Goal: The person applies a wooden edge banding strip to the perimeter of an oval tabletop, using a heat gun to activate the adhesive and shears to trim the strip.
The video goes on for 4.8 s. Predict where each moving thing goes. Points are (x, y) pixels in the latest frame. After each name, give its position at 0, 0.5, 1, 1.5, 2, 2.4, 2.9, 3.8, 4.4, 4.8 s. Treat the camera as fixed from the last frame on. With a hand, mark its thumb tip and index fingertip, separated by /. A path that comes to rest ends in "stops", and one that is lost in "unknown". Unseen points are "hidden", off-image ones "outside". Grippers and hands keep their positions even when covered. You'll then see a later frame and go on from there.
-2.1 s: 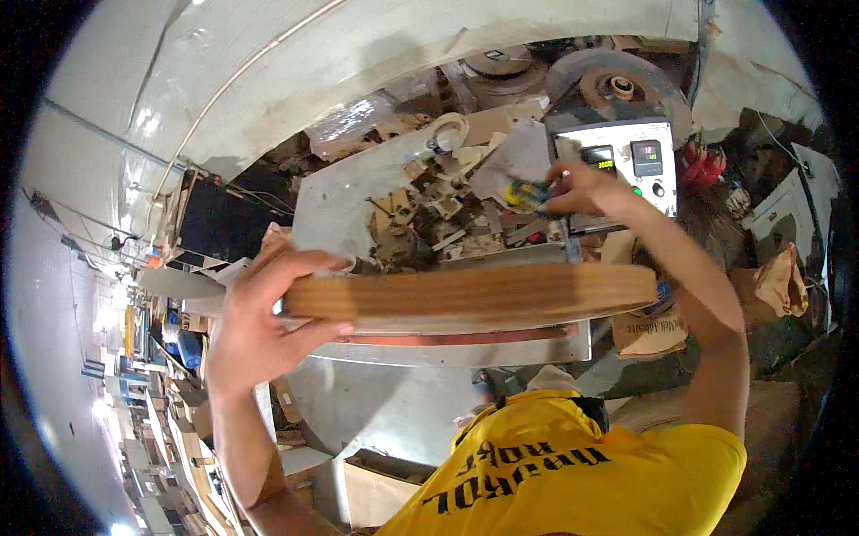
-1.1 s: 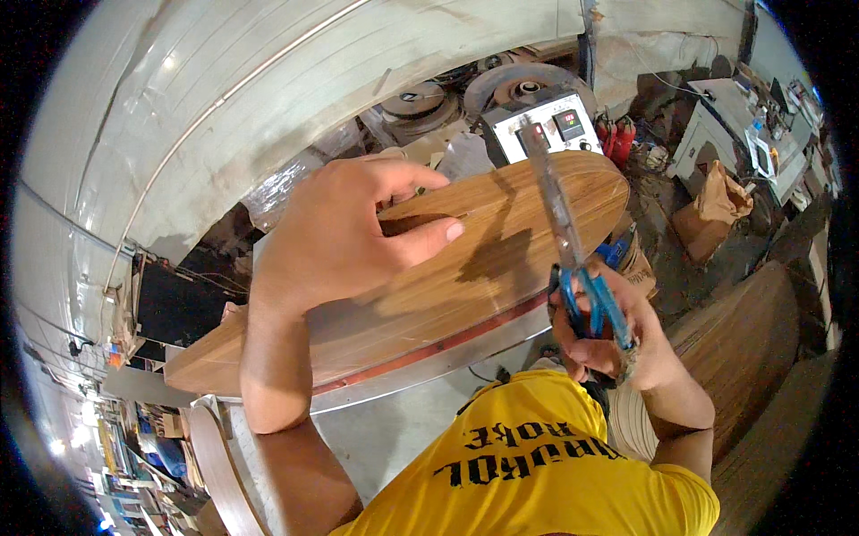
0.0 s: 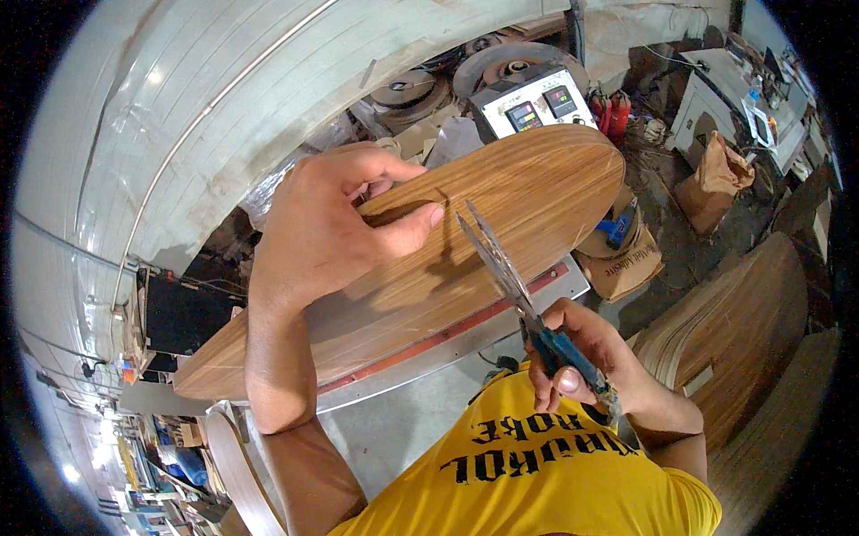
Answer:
oval wooden tabletop: (416, 272) (410, 268) (413, 270) (414, 275) (419, 279) (423, 282) stops
blue-handled shears: (526, 311) (525, 306) (523, 306) (523, 311) (521, 316) (515, 316) (503, 313) (529, 333) stops
wood-grain edge banding strip piece: (400, 200) (397, 196) (399, 197) (399, 203) (400, 206) (400, 211) (397, 223) (409, 225) stops
left hand: (425, 218)/(415, 181) (426, 211)/(415, 174) (421, 214)/(410, 177) (422, 218)/(410, 188) (434, 225)/(412, 197) (430, 230)/(404, 198) (439, 244)/(406, 208) (439, 245)/(412, 207) (442, 240)/(412, 205) (435, 236)/(410, 203)
right hand: (553, 379)/(541, 344) (553, 375)/(536, 340) (558, 365)/(533, 343) (557, 368)/(532, 346) (547, 371)/(529, 354) (526, 374)/(526, 355) (521, 363)/(507, 349) (551, 397)/(542, 374) (543, 403)/(543, 373) (530, 401)/(543, 372)

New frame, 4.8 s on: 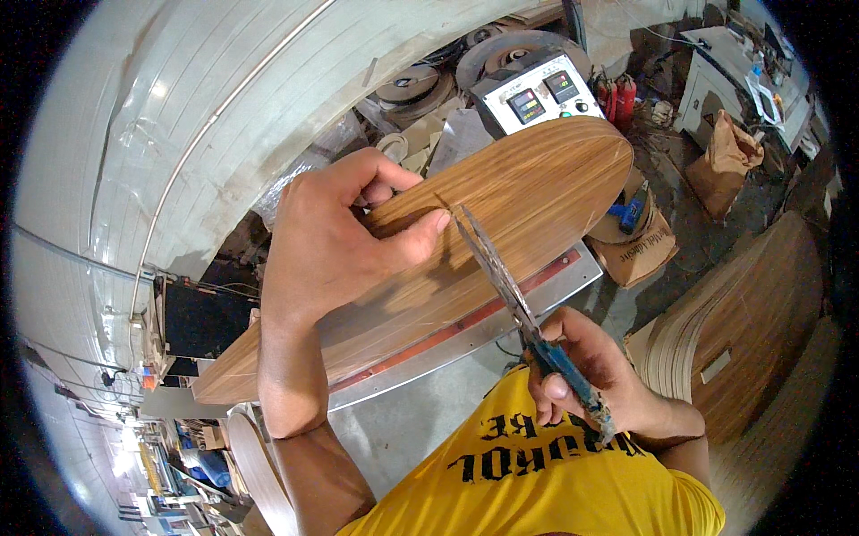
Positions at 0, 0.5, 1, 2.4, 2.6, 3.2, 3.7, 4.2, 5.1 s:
oval wooden tabletop: (427, 275) (425, 274) (423, 273) (411, 287) (413, 285) (411, 283) (425, 282) (444, 287) (456, 281)
blue-handled shears: (526, 323) (525, 320) (524, 319) (540, 325) (563, 332) (536, 318) (513, 313) (505, 311) (500, 309)
wood-grain edge banding strip piece: (403, 210) (400, 208) (400, 208) (409, 215) (412, 209) (393, 212) (387, 223) (390, 247) (397, 262)
left hand: (433, 225)/(407, 194) (432, 225)/(405, 193) (432, 223)/(409, 194) (428, 225)/(409, 199) (430, 221)/(405, 196) (420, 228)/(398, 195) (415, 240)/(387, 203) (426, 266)/(397, 223) (427, 278)/(402, 235)
right hand: (534, 388)/(548, 359) (529, 379)/(544, 353) (526, 380)/(544, 353) (541, 385)/(557, 353) (566, 406)/(573, 349) (590, 399)/(538, 349) (559, 363)/(515, 362) (538, 367)/(513, 358) (529, 374)/(510, 356)

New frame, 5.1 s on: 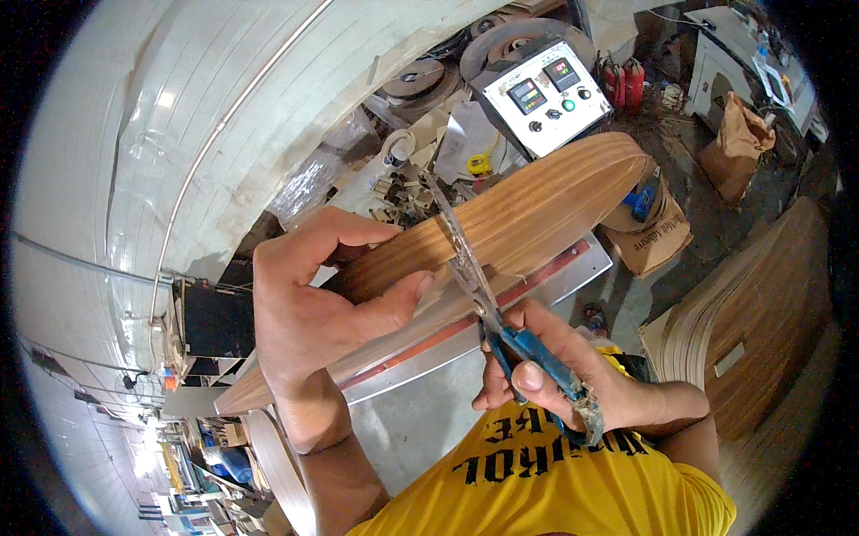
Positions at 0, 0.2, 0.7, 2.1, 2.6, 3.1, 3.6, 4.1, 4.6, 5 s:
oval wooden tabletop: (440, 281) (438, 280) (435, 272) (433, 275) (435, 276) (415, 281) (416, 283) (408, 293) (425, 264) (486, 240)
blue-handled shears: (486, 308) (483, 310) (478, 305) (484, 321) (489, 321) (578, 265) (616, 226) (618, 123) outside (430, 117)
wood-grain edge banding strip piece: (383, 265) (379, 265) (373, 270) (379, 277) (381, 278) (341, 230) (355, 218) (378, 224) (410, 75) hidden
left hand: (413, 280)/(386, 239) (410, 280)/(384, 240) (412, 279)/(384, 241) (416, 285)/(389, 249) (418, 292)/(390, 254) (376, 244)/(332, 211) (387, 224)/(347, 193) (414, 259)/(363, 189) (455, 291)/(340, 137) (436, 300)/(382, 275)
right hand: (510, 374)/(499, 354) (501, 374)/(495, 353) (500, 382)/(492, 347) (497, 388)/(508, 363) (498, 386)/(513, 366) (647, 337)/(538, 319) (702, 292)/(569, 282) (519, 274)/(565, 157) (454, 23)/outside (469, 126)/(457, 102)

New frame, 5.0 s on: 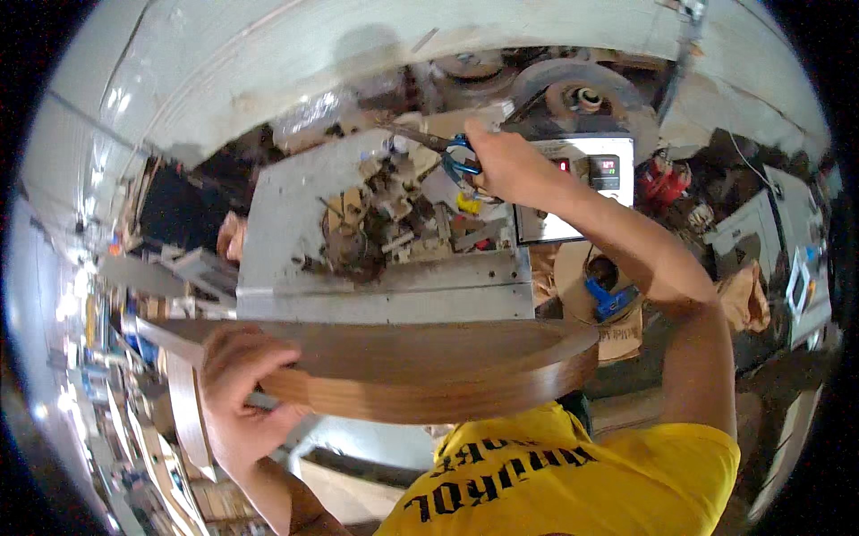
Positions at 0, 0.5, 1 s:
oval wooden tabletop: (396, 362) (340, 348) (314, 363)
blue-handled shears: (442, 145) (439, 175) (436, 200)
left hand: (324, 399)/(287, 353) (355, 364)/(294, 322) (409, 408)/(331, 347)
right hand: (477, 176)/(479, 144) (479, 225)/(467, 209) (444, 222)/(448, 200)

